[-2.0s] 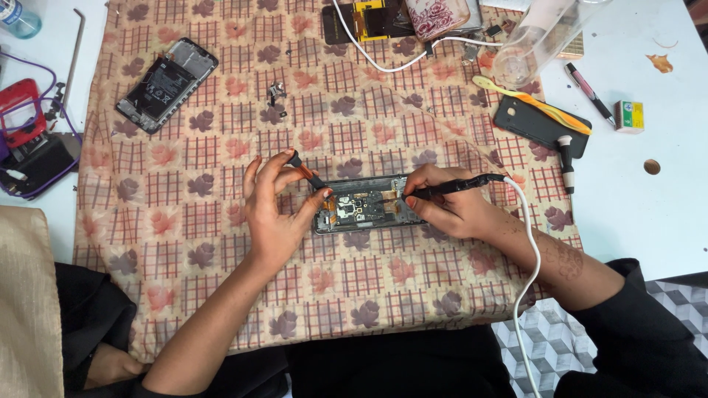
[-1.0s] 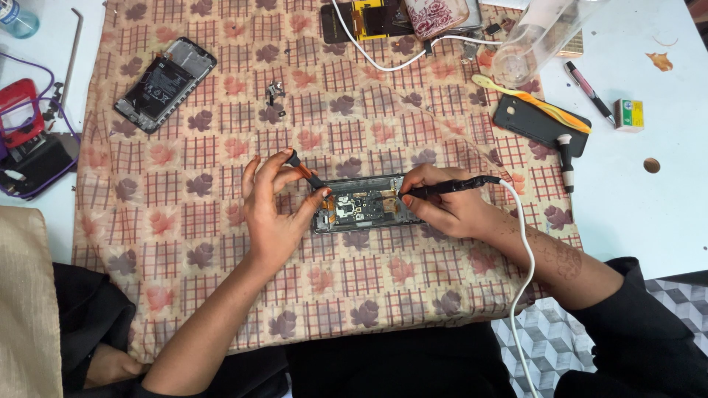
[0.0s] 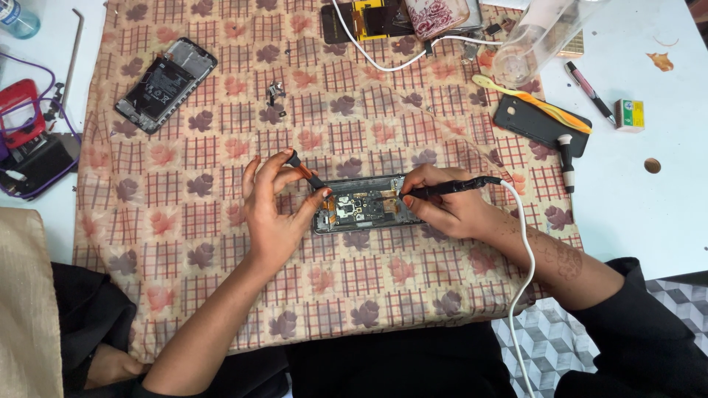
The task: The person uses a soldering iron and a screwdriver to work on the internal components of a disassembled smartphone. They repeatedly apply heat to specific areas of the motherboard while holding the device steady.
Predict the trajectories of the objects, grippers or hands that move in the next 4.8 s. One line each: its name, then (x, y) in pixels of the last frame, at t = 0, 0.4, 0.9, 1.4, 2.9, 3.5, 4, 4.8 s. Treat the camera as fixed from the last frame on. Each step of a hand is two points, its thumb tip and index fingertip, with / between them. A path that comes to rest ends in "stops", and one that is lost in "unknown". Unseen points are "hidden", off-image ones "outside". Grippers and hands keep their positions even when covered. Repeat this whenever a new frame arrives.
black soldering iron with white cord: (447, 187) (446, 188) (447, 187) (448, 188) (452, 189) (457, 194) (470, 189) (455, 195)
right hand: (411, 201)/(408, 192) (410, 201)/(408, 192) (410, 200)/(409, 192) (410, 202)/(409, 194) (414, 203)/(413, 196) (419, 202)/(418, 194) (427, 189)/(427, 179) (417, 202)/(414, 198)

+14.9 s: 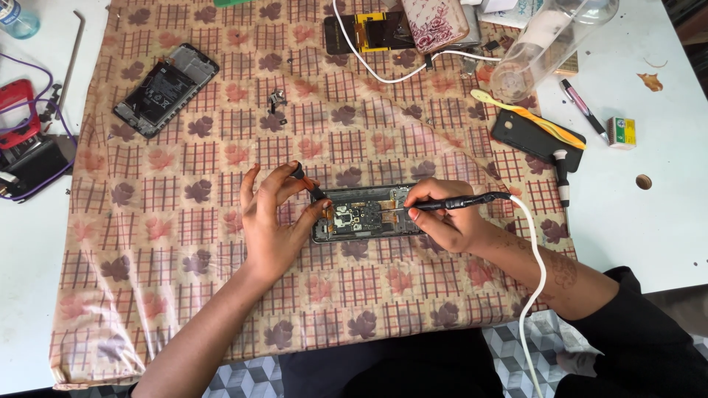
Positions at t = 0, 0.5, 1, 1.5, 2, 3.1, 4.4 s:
black and orange screwdriver: (315, 192) (316, 193) (316, 192) (317, 195) (324, 201) (302, 194) (293, 206)
left hand: (323, 201)/(289, 166) (323, 201)/(289, 166) (324, 202)/(290, 165) (322, 201)/(295, 171) (322, 205)/(306, 183) (286, 174)/(274, 160) (303, 183)/(287, 161)

